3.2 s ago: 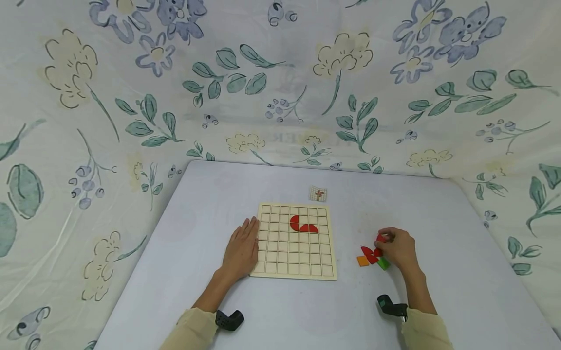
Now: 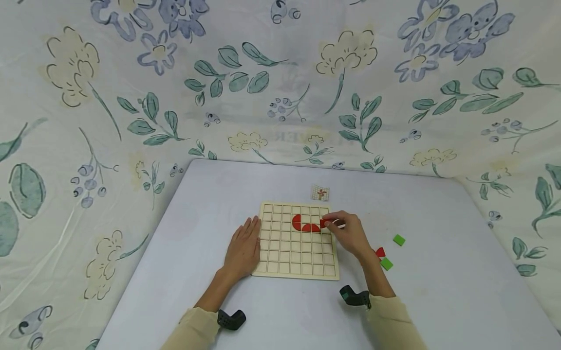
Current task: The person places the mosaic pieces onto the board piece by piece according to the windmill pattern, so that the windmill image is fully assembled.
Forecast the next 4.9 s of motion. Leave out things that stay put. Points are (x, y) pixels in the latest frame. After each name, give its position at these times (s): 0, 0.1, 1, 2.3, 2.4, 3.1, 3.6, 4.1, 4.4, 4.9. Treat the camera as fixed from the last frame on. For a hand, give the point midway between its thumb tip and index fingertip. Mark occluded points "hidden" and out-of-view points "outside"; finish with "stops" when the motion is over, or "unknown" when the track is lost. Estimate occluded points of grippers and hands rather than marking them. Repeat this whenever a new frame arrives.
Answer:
red quarter-circle mosaic piece: (323, 224) (319, 224) (296, 233) stops
right hand: (318, 221) (315, 221) (294, 230) (292, 234) (291, 234) (293, 233) (304, 222) (311, 223) (314, 224) (321, 226)

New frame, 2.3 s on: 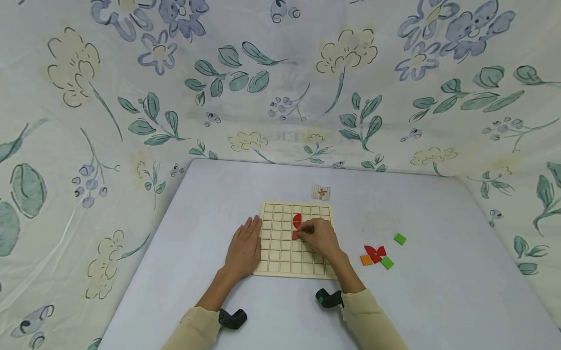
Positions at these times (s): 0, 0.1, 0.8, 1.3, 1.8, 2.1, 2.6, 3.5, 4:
right hand: (292, 233) (292, 233) (294, 232) (305, 222) (312, 222) (315, 223) (322, 225) (340, 229) (350, 228)

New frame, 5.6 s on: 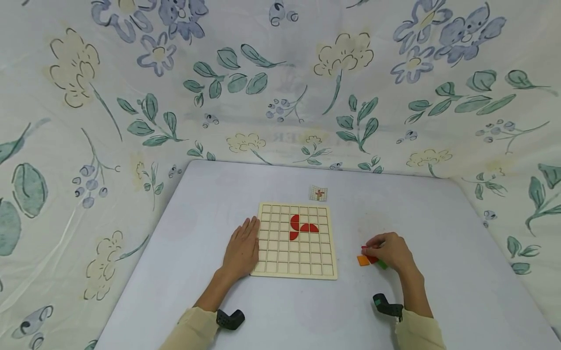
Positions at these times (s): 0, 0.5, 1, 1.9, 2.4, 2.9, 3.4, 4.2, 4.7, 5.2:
red quarter-circle mosaic piece: (365, 249) (365, 249) (366, 238) (348, 233) (344, 226) (330, 227) (311, 228) (288, 230) (283, 234) (283, 234)
right hand: (359, 251) (359, 250) (358, 238) (343, 232) (338, 224) (323, 225) (305, 228) (283, 230) (278, 232) (278, 234)

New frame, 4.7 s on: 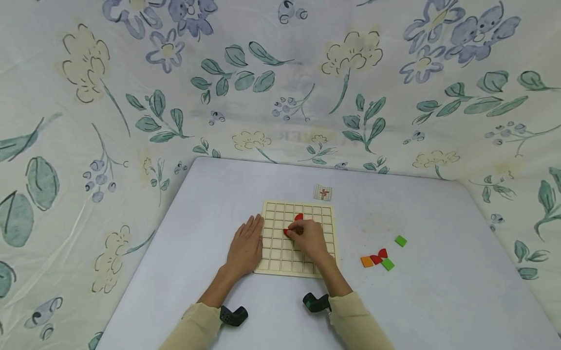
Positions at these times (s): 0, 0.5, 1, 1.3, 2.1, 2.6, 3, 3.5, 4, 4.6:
right hand: (282, 231) (282, 233) (280, 234) (281, 233) (287, 233) (308, 231) (320, 232) (338, 235) (354, 243) (363, 251)

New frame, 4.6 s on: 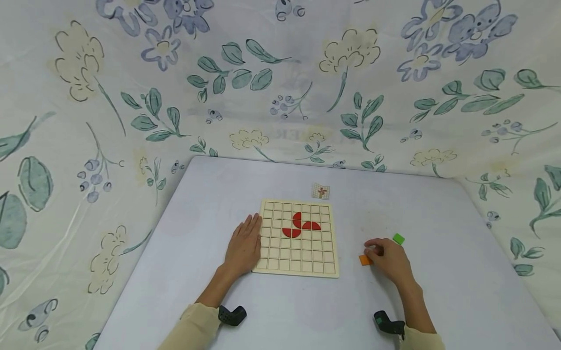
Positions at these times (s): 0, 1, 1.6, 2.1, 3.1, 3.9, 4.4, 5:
red quarter-circle mosaic piece: hidden (374, 258) (374, 255) (366, 244) (332, 230) (314, 229) (310, 231) (308, 232)
right hand: (361, 250) (370, 262) (371, 258) (361, 245) (327, 230) (308, 229) stops

